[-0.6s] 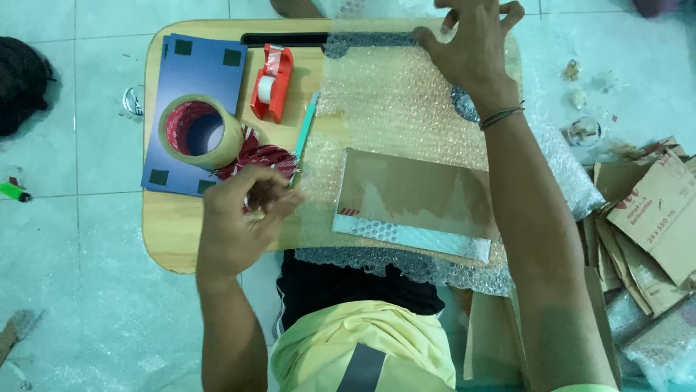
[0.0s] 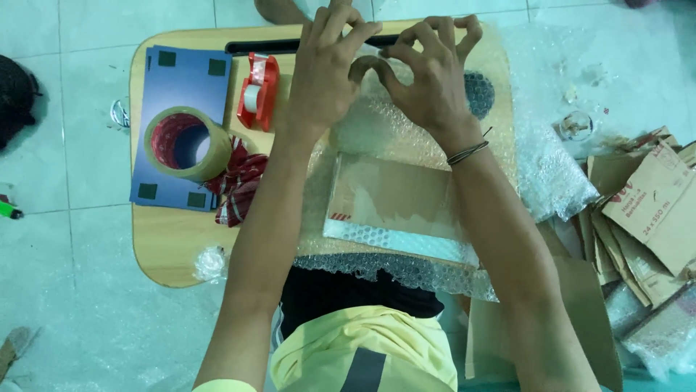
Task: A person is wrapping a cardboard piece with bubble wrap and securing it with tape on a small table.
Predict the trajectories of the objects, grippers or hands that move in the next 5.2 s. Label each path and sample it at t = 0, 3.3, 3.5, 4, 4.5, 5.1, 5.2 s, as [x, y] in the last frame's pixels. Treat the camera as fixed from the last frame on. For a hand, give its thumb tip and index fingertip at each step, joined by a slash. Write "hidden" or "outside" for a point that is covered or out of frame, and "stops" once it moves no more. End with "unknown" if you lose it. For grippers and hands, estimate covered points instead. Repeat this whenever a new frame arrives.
clear bubble wrap sheet: [408, 147] [400, 142] [407, 144] [412, 153] [420, 153] [423, 160] [425, 160]
left hand: [367, 60]/[381, 25] [233, 265]/[230, 225] [336, 187]/[333, 158] [369, 42]/[374, 41] [370, 47]/[378, 37] [454, 73]/[448, 14] [450, 77]/[452, 49]
right hand: [376, 60]/[384, 57] [388, 50]/[398, 48] [386, 52]/[389, 43] [387, 57]/[414, 25] [486, 54]/[534, 15] [443, 71]/[458, 74] [447, 71]/[456, 83]

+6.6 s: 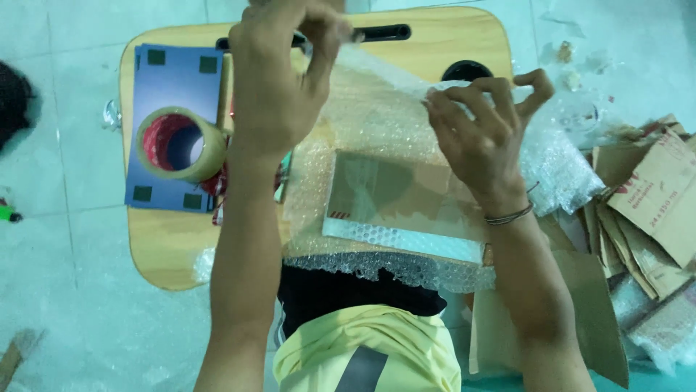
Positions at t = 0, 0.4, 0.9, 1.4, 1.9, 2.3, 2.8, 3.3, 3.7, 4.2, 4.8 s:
clear bubble wrap sheet: [397, 150] [376, 141] [377, 139] [379, 139] [380, 138] [382, 139] [378, 140] [405, 159] [415, 158] [412, 169] [405, 163]
left hand: [352, 26]/[346, 29] [206, 232]/[201, 196] [197, 258]/[196, 242] [244, 300]/[226, 252] [198, 261]/[185, 255] [212, 260]/[192, 255] [349, 195]/[333, 171] [411, 73]/[410, 69] [420, 82]/[420, 66] [471, 117]/[471, 110] [433, 141]/[433, 142]
right hand: [426, 92]/[426, 98] [429, 81]/[429, 93] [428, 86]/[427, 89] [427, 85]/[427, 90] [425, 81]/[427, 86] [425, 81]/[427, 87] [420, 90]/[424, 92] [436, 101]/[495, 50] [489, 96]/[505, 99] [477, 123]/[490, 117] [443, 146]/[448, 145]

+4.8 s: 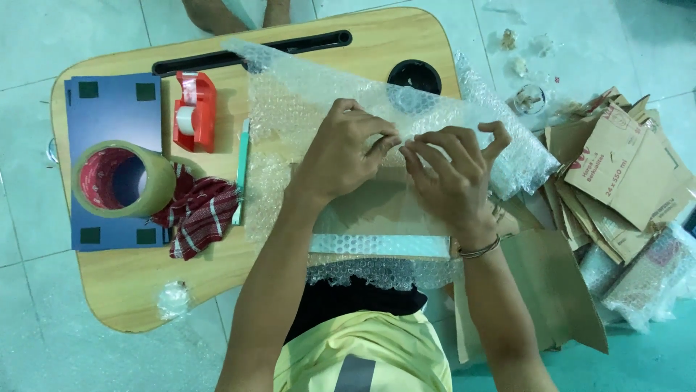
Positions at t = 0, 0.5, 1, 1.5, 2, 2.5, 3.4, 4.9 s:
clear bubble wrap sheet: [370, 163] [370, 165] [371, 165] [374, 163] [356, 152] [343, 152] [354, 153] [373, 162]
left hand: [394, 138]/[395, 139] [392, 128]/[392, 138] [371, 109]/[375, 114] [293, 146]/[281, 116] [144, 272]/[121, 255] [164, 294]/[155, 278] [201, 295]/[174, 265] [426, 149]/[430, 131]
right hand: [404, 141]/[408, 140] [398, 149]/[402, 145] [395, 151]/[400, 151] [408, 146]/[409, 147] [411, 148]/[411, 160] [408, 144]/[410, 149] [410, 148]/[426, 143] [431, 146]/[443, 141]

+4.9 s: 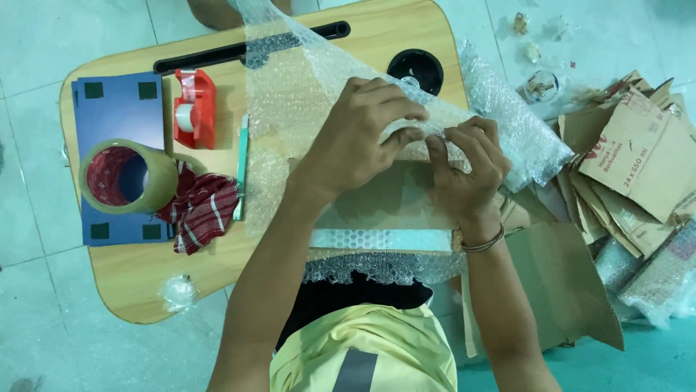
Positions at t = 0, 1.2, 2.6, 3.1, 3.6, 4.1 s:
clear bubble wrap sheet: [370, 152] [361, 143] [349, 146] [353, 146] [354, 141] [360, 139]
left hand: [423, 137]/[427, 118] [346, 174]/[350, 143] [475, 135]/[474, 118] [471, 120]/[480, 116] [491, 109]/[508, 94] [502, 144]/[497, 140]
right hand: [429, 134]/[442, 128] [539, 105]/[502, 115] [488, 133]/[475, 136] [490, 137]/[479, 139] [546, 141]/[537, 138] [521, 152]/[524, 154]

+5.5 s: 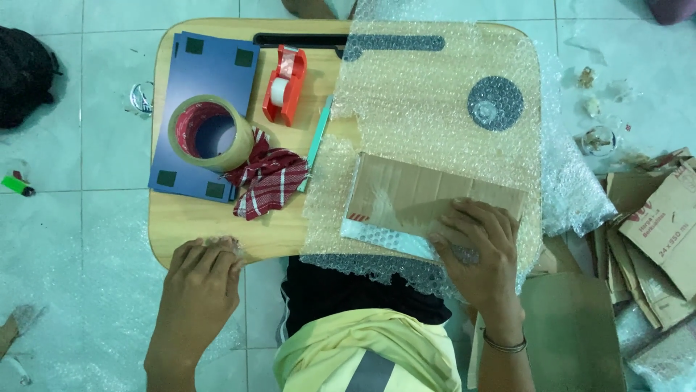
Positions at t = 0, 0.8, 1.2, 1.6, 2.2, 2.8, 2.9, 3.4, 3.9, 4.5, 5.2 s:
clear bubble wrap sheet: [430, 152] [435, 139] [432, 139] [431, 135] [429, 129] stops
flat cardboard piece with white edge: [433, 212] [437, 205] [437, 207] [438, 200] [444, 190] stops
left hand: [236, 266]/[234, 259] [257, 272]/[241, 239] [273, 269]/[256, 233] [351, 265]/[336, 241] [374, 278]/[375, 209] [364, 232]/[369, 231] [367, 223]/[369, 225] [374, 207]/[371, 192] [373, 206]/[358, 185] [376, 206]/[359, 187] [364, 204]/[360, 207]
right hand: [430, 239]/[444, 222] [423, 275]/[444, 213] [421, 281]/[440, 207] [421, 250]/[441, 196] [425, 288]/[432, 219] [450, 239]/[455, 232] [448, 231]/[454, 228] [451, 209]/[459, 203] [406, 264]/[426, 254] [374, 248]/[402, 208] [377, 243]/[410, 204]

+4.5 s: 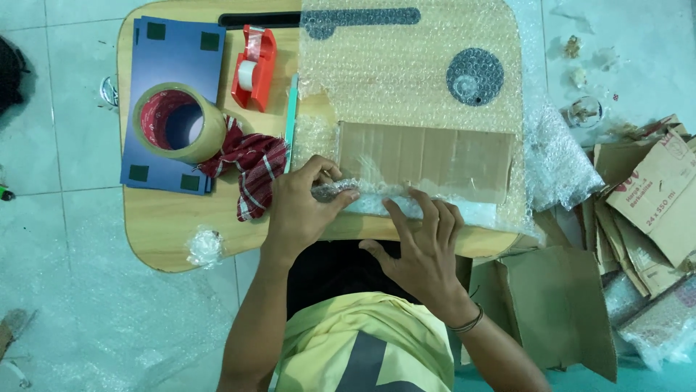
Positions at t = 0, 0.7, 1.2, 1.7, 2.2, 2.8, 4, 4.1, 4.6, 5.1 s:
red tape dispenser: [253, 69] [253, 69] [253, 69] [253, 69] [253, 69] [253, 69] [272, 59] [286, 67] [373, 149] [378, 163]
left hand: [356, 197]/[339, 179] [343, 196]/[338, 199] [367, 211]/[361, 196] [367, 210]/[359, 193] [365, 217]/[362, 191] [359, 221]/[355, 202] [287, 81]/[253, 17] [292, 90]/[266, 19] [354, 165]/[393, 124] [360, 174]/[386, 151]
right hand: [358, 240]/[384, 198] [361, 235]/[391, 193] [359, 238]/[387, 191] [359, 236]/[375, 190] [361, 230]/[370, 189] [356, 231]/[370, 188] [375, 194]/[384, 160] [376, 196]/[385, 160] [382, 177]/[395, 144] [389, 181]/[400, 189]

